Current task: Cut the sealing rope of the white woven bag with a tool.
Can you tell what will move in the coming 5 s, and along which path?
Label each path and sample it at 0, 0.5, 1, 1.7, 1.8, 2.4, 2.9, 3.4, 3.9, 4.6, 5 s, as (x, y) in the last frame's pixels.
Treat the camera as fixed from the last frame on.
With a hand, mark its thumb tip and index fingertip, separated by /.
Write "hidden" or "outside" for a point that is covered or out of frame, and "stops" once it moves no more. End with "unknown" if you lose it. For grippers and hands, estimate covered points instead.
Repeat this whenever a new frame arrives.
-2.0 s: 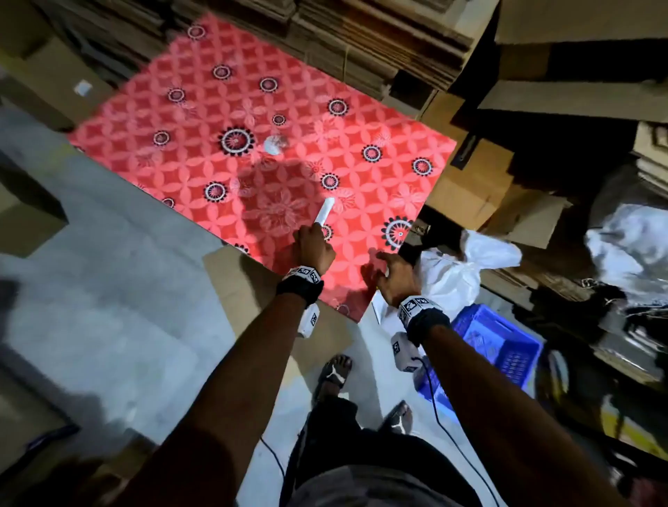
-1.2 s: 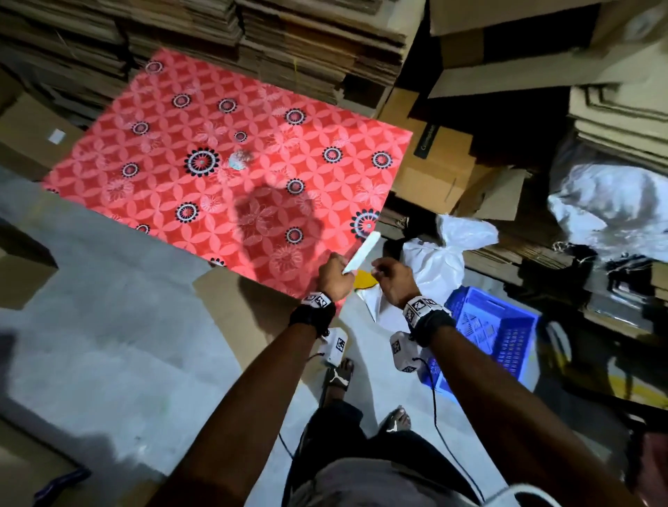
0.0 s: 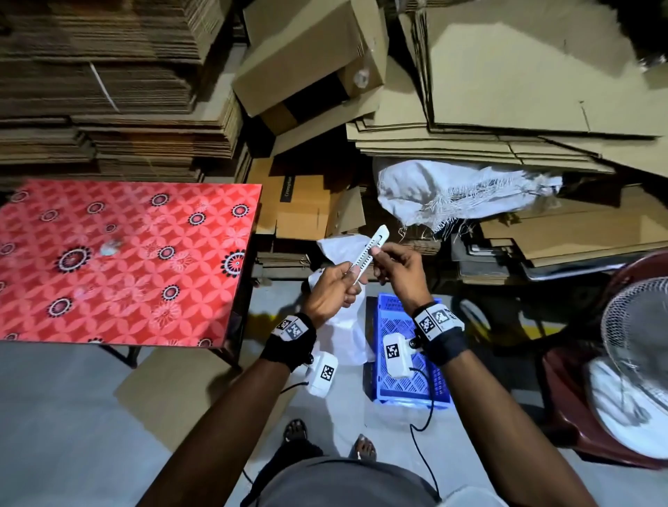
white utility knife: (367, 254) (324, 258) (311, 271) (322, 274) (323, 279) (329, 286) (325, 294) (334, 304) (339, 305) (332, 305) (331, 304)
left hand: (356, 267)/(362, 280) (314, 264)/(314, 284) (311, 266)/(316, 282) (321, 277)/(326, 286) (323, 282)/(326, 291) (328, 286)/(330, 296) (322, 295)/(323, 300) (332, 304)/(333, 307) (336, 305)/(336, 307) (330, 306)/(330, 301) (329, 303)/(329, 300)
right hand: (375, 250)/(371, 259) (331, 252)/(329, 266) (320, 257)/(319, 267) (344, 286)/(343, 288) (347, 285)/(345, 285) (342, 266)/(351, 267) (347, 270)/(349, 268) (361, 280)/(365, 282) (367, 285)/(367, 281) (357, 286)/(354, 283) (355, 284)/(356, 279)

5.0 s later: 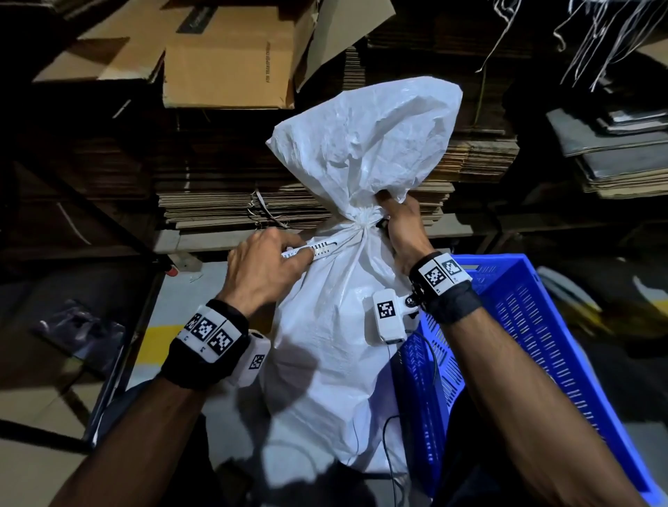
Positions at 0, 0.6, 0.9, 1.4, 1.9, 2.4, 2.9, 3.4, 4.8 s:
white utility knife: (313, 251) (311, 270) (314, 267) (314, 272) (314, 267) (312, 258) (311, 254) stops
white woven bag: (337, 295) (338, 304) (338, 303) (342, 302) (340, 301) (338, 297) (332, 305) (325, 310) (329, 312)
left hand: (309, 244)/(307, 244) (308, 269)/(303, 267) (313, 268)/(305, 259) (311, 274)/(305, 268) (312, 274)/(302, 273) (309, 270)/(309, 263) (310, 261)/(301, 257) (307, 261)/(310, 288) (309, 256)/(308, 275)
right hand: (376, 189)/(374, 188) (373, 205)/(365, 205) (375, 204)/(368, 206) (368, 211)/(361, 211) (364, 217)/(358, 216) (347, 245)/(352, 219) (327, 259)/(337, 225) (329, 268)/(330, 232) (329, 249)/(330, 243)

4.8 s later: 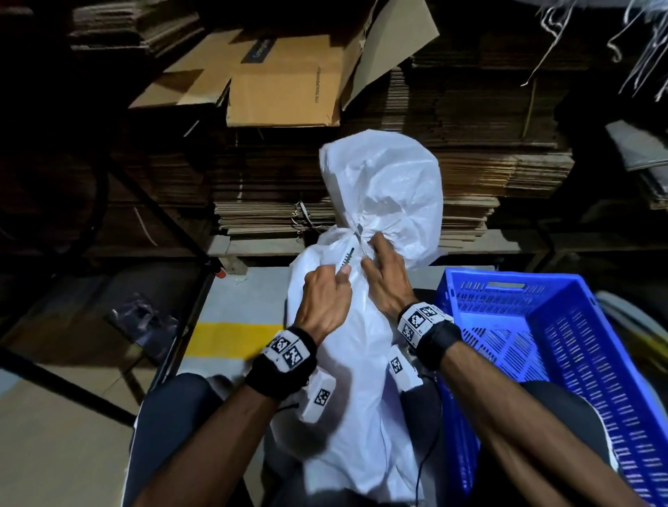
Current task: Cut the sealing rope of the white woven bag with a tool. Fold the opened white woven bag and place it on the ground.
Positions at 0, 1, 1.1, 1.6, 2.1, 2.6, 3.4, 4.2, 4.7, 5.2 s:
white utility knife: (343, 261) (335, 241) (319, 224) (330, 238) (333, 236) (335, 225) outside hidden hidden hidden
white woven bag: (362, 319) (364, 318) (354, 317) (353, 311) (360, 302) (365, 281) stops
thin white sealing rope: (362, 233) (362, 233) (362, 233) (367, 213) (419, 210) (478, 191) hidden hidden hidden hidden
left hand: (345, 262)/(344, 281) (337, 251)/(333, 266) (320, 226)/(316, 247) (332, 240)/(337, 259) (338, 233)/(341, 259) (336, 225)/(346, 249) unknown
right hand: (365, 257)/(367, 250) (379, 255)/(382, 249) (378, 259)/(380, 255) (368, 238)/(379, 249) (400, 221)/(393, 228) (481, 203)/(467, 213) (11, 36)/(40, 43) unknown

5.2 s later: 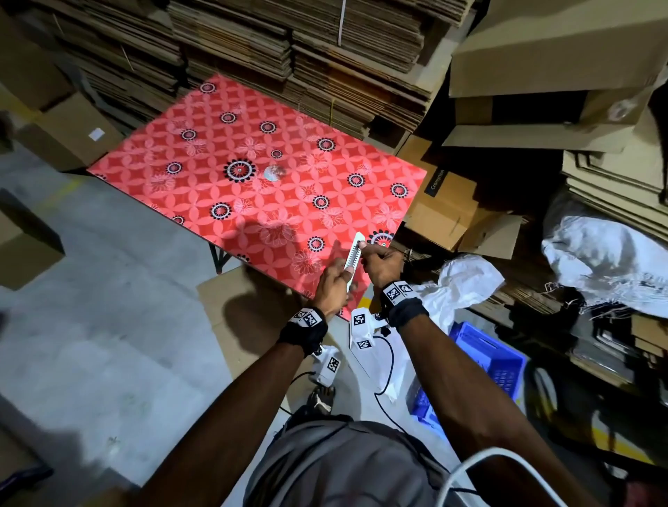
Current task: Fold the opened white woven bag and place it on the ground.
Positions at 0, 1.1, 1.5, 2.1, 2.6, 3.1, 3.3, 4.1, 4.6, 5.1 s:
white woven bag: (430, 312) (430, 312) (430, 312) (432, 323) (416, 349) (399, 365) (396, 370) (410, 370) (409, 380) (442, 380)
left hand: (345, 270)/(353, 266) (398, 273)/(401, 268) (442, 283)/(448, 281) (451, 299)/(454, 301) (433, 371)/(422, 353) (378, 410)/(383, 411) (381, 416)/(376, 412) (411, 389)/(405, 376) (414, 374)/(402, 385) (493, 353)/(492, 372)
right hand: (363, 246)/(359, 251) (429, 286)/(423, 282) (476, 287)/(482, 281) (465, 327)/(468, 327) (463, 393)/(466, 389) (483, 443)/(480, 412) (469, 438)/(464, 433) (473, 460)/(476, 425) (498, 423)/(497, 424) (608, 434)/(600, 422)

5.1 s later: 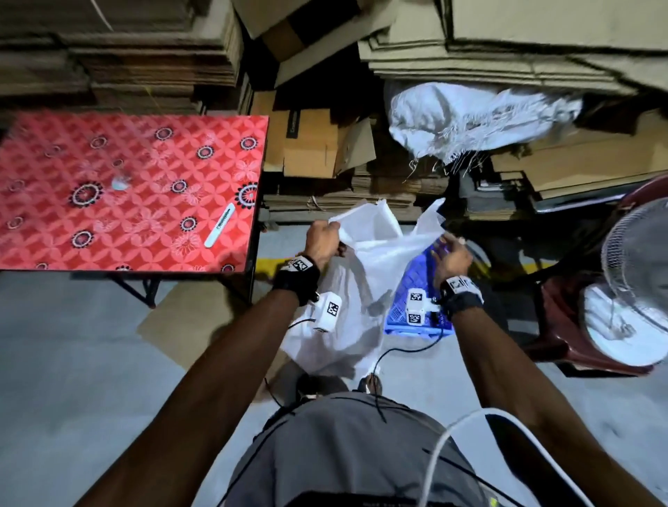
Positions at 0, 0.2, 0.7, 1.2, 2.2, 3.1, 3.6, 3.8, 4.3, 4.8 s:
white woven bag: (358, 282) (359, 294) (357, 255) (365, 231) (360, 301) (345, 301) (345, 300) (343, 307) (346, 307) (354, 298)
left hand: (337, 227)/(341, 242) (358, 237)/(363, 247) (335, 245)/(340, 243) (362, 262)/(355, 272) (350, 344)/(336, 329) (335, 291)/(331, 296) (340, 335)/(332, 317) (342, 371)/(332, 357) (348, 393)/(347, 389) (340, 319)/(342, 321)
right hand: (451, 244)/(441, 238) (402, 303)/(410, 284) (372, 251)/(375, 257) (373, 195)/(376, 202) (350, 295)/(355, 297) (353, 338)/(351, 315) (365, 304)/(361, 299) (368, 340)/(367, 335) (392, 368)/(392, 370) (401, 362)/(409, 352)

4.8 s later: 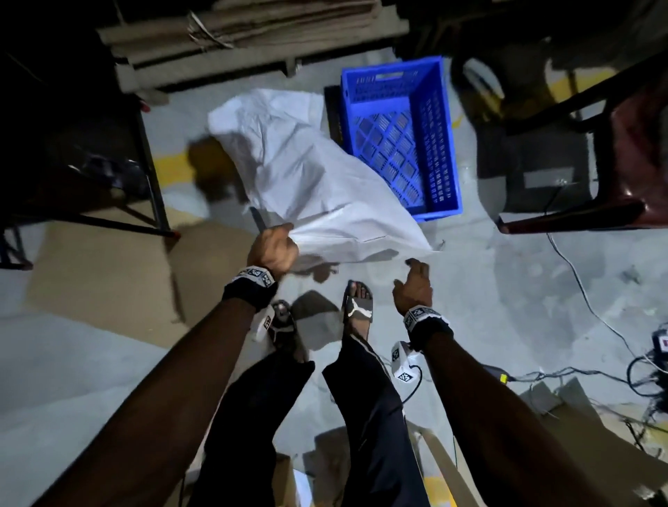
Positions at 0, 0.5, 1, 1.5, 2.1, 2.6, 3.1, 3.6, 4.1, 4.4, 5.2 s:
white woven bag: (313, 188) (289, 173) (262, 171) (254, 166) (218, 70) (175, 6) outside outside hidden hidden hidden
slim white carton: hidden hidden hidden hidden hidden hidden hidden (258, 461) outside stops
left hand: (286, 246)/(291, 246) (245, 200)/(237, 194) (170, 189)/(175, 172) (89, 157)/(99, 138) (38, 22)/outside outside unknown
right hand: (396, 283)/(407, 265) (376, 211)/(378, 202) (340, 168)/(365, 136) (391, 129)/(397, 38) outside outside unknown

